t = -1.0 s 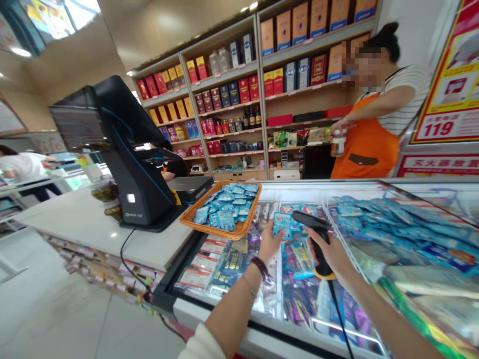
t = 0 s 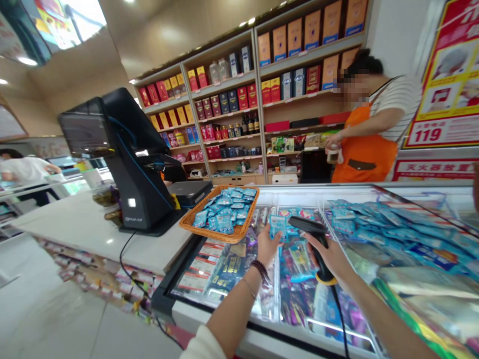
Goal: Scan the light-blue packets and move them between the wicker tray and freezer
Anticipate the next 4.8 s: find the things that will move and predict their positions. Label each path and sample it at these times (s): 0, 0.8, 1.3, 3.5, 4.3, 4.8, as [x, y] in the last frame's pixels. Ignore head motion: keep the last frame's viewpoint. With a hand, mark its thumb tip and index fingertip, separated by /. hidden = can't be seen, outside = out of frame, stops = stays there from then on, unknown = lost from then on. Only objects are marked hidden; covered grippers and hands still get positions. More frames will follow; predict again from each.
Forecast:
black and yellow barcode scanner: [315, 238] outside outside [321, 235] [312, 238] [311, 239]
right hand: [303, 234]/[310, 250] outside [464, 254]/[468, 277] [307, 230]/[312, 245] [300, 236]/[308, 253] [298, 236]/[307, 254]

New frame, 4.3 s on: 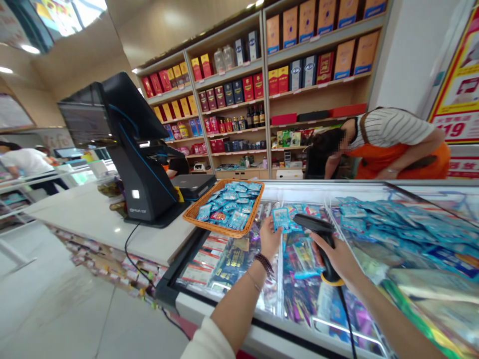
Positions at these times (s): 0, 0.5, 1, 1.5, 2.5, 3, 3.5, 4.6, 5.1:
black and yellow barcode scanner: [321, 236] [320, 237] [320, 236] [341, 236] outside [348, 226] hidden [319, 235] [318, 234]
left hand: [284, 227]/[280, 217] [282, 228]/[282, 219] [281, 228]/[281, 219] [289, 227]/[283, 220] [404, 222]/[382, 201] [263, 207]/[265, 199] [240, 227]/[234, 219] [283, 226]/[279, 225] [282, 227]/[280, 227]
right hand: [309, 233]/[316, 251] [307, 234]/[315, 252] [308, 234]/[315, 254] [329, 230]/[334, 248] outside [334, 222]/[339, 233] unknown

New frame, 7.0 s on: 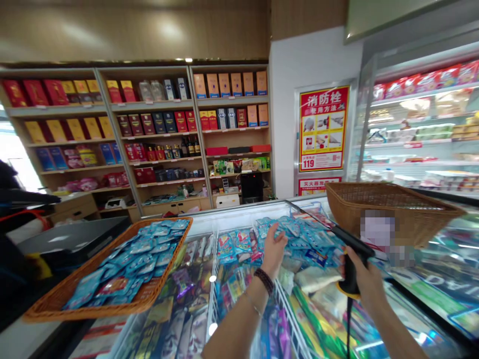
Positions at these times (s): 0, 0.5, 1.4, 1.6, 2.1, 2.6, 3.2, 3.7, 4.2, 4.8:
black and yellow barcode scanner: [353, 253] [275, 244] [234, 262] [237, 260] [230, 271] [227, 275] [233, 271] [299, 258] [353, 267] [283, 250]
light-blue packet: hidden hidden [155, 256] [182, 253] [195, 266] [196, 265] [197, 267] [237, 268] hidden hidden
left hand: [286, 238]/[278, 224] [169, 256]/[171, 245] [158, 265]/[139, 244] [185, 264]/[177, 248] [198, 275]/[197, 269] [198, 274]/[197, 268] [199, 275]/[198, 269] [241, 276]/[236, 271] [296, 243]/[290, 232] [216, 246]/[218, 238]
right hand: [339, 246]/[343, 252] [263, 245]/[269, 246] [223, 264]/[229, 268] [227, 263]/[232, 271] [218, 274]/[227, 289] [214, 278]/[225, 296] [221, 273]/[230, 286] [289, 253]/[293, 263] [340, 258]/[340, 267] [273, 247]/[276, 252]

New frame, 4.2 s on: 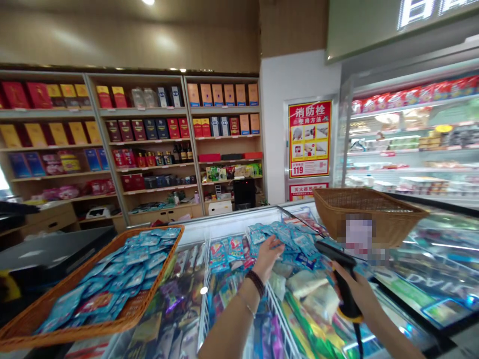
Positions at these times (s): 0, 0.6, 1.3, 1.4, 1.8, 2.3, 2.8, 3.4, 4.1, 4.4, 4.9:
black and yellow barcode scanner: [341, 268] [275, 255] [225, 275] [226, 275] [224, 277] [225, 278] [228, 276] [222, 282] [224, 281] [256, 268] [339, 261]
light-blue packet: hidden hidden hidden hidden hidden [142, 265] [185, 265] [197, 273] [198, 272] [227, 262] [271, 247]
left hand: [288, 248]/[282, 237] [209, 254]/[211, 245] [144, 281]/[128, 268] [141, 283]/[133, 271] [141, 282]/[137, 276] [146, 274]/[137, 268] [186, 265]/[185, 260] [200, 277]/[196, 265] [200, 277]/[196, 271] unknown
right hand: [328, 260]/[329, 269] [265, 251]/[269, 257] [215, 275]/[221, 282] [216, 275]/[221, 282] [213, 278]/[220, 286] [213, 278]/[221, 288] [217, 277]/[224, 288] [210, 285]/[221, 304] [211, 285]/[221, 304] [246, 267]/[252, 281] [328, 254]/[329, 267]

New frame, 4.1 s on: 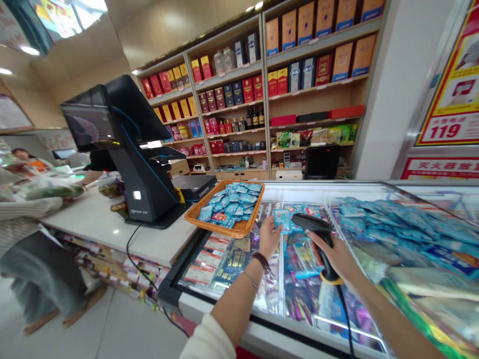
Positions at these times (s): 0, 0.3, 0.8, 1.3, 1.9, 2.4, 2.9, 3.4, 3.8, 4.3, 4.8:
black and yellow barcode scanner: [320, 234] [364, 236] outside outside [341, 224] [314, 229] [311, 231] [311, 230] [314, 231] [307, 236] [309, 235]
light-blue packet: [283, 220] [313, 221] [379, 223] hidden hidden hidden hidden hidden hidden hidden hidden
light-blue packet: hidden hidden hidden hidden hidden hidden hidden [236, 210] [273, 212] [277, 220] [277, 220]
right hand: [306, 233]/[314, 251] [351, 231]/[353, 246] outside outside [329, 219]/[331, 230] [303, 226]/[304, 234] [301, 227]/[302, 235] [300, 227]/[303, 240] [303, 228]/[306, 239] [295, 234]/[303, 249] [297, 233]/[305, 249]

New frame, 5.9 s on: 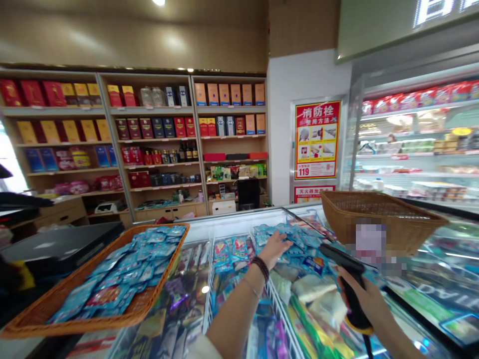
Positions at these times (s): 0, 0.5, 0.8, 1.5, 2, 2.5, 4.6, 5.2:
black and yellow barcode scanner: [348, 272] [284, 263] [237, 266] [229, 277] [230, 278] [226, 280] [227, 283] [237, 280]
light-blue packet: hidden hidden hidden hidden hidden hidden [205, 274] [211, 266]
left hand: [294, 242]/[288, 230] [215, 256]/[220, 248] [149, 269]/[154, 257] [152, 284]/[145, 263] [144, 278]/[152, 264] [144, 289]/[154, 274] [211, 273]/[209, 277] [212, 275]/[211, 275]
right hand: [333, 268]/[338, 283] [272, 259]/[277, 268] [227, 265]/[232, 277] [217, 277]/[224, 287] [219, 279]/[223, 287] [215, 280]/[223, 290] [215, 285]/[225, 304] [225, 279]/[234, 297]

